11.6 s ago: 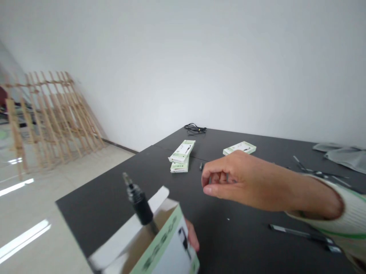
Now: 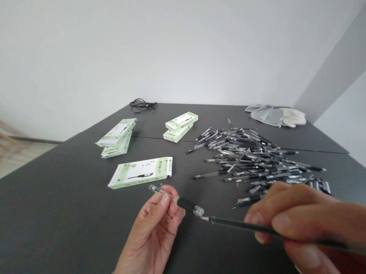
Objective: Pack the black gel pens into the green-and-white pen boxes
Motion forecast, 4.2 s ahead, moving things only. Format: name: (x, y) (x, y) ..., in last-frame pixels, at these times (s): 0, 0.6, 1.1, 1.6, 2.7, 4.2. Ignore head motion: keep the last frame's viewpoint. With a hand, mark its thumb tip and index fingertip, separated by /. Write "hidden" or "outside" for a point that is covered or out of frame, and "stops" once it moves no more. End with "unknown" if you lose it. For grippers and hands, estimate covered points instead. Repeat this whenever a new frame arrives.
green-and-white pen box: (141, 172) (141, 172) (141, 172) (141, 172) (149, 172) (145, 231)
clear pen barrel with black grip: (176, 199) (180, 195) (187, 195) (198, 189) (216, 177) hidden
black pen refill: (286, 232) (280, 213) (279, 201) (261, 163) hidden hidden
left hand: (173, 200)/(170, 191) (173, 201)/(175, 191) (180, 203)/(175, 195) (188, 189)/(187, 192) (139, 198)/(134, 162) (92, 247)/(164, 236)

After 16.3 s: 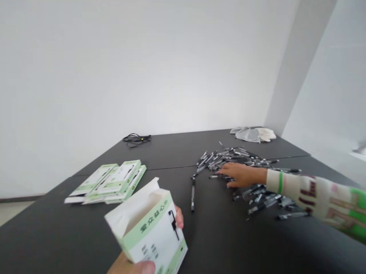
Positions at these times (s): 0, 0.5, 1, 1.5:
green-and-white pen box: (153, 236) (187, 226) (189, 225) (190, 219)
black gel pen: hidden hidden (225, 149) (215, 162)
left hand: (148, 262)/(169, 208) (198, 254)/(203, 212) (202, 251)/(203, 208) (205, 247)/(201, 204)
right hand: (228, 184)/(218, 174) (226, 178)/(226, 177) (225, 161)/(225, 163) (209, 168)/(211, 167)

